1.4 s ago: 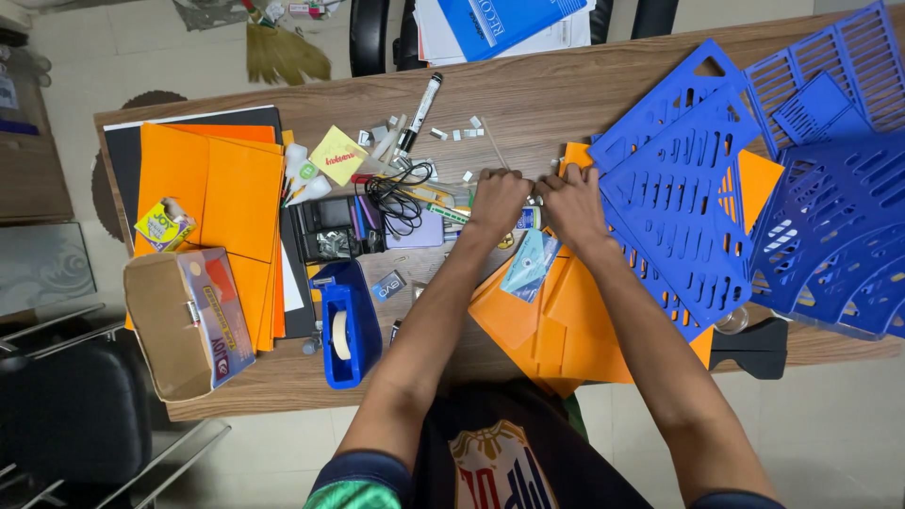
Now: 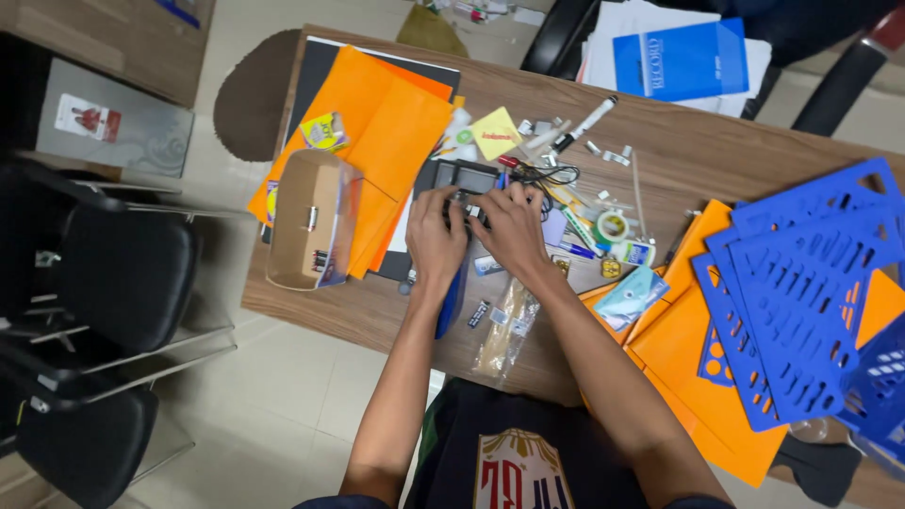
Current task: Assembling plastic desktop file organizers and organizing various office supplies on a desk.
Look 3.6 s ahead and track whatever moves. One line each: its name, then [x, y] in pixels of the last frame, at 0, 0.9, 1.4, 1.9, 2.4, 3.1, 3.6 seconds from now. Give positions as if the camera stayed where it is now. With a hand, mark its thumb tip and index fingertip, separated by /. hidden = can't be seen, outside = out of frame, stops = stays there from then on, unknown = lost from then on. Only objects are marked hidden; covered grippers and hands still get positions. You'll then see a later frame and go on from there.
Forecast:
second bunch of silver staple strips: [612, 156] [612, 156] [619, 180] [625, 190] [531, 195] [464, 216] [494, 219]
left hand: [453, 203]/[454, 189] [592, 181]/[606, 165] [589, 186]/[597, 183] [600, 192]/[607, 186] [519, 201]/[517, 187] [449, 226]/[463, 201] [569, 339]/[578, 320]
right hand: [471, 221]/[472, 204] [621, 194]/[631, 168] [620, 192]/[621, 180] [620, 201]/[623, 189] [545, 199]/[551, 183] [475, 226]/[469, 206] [565, 334]/[566, 320]

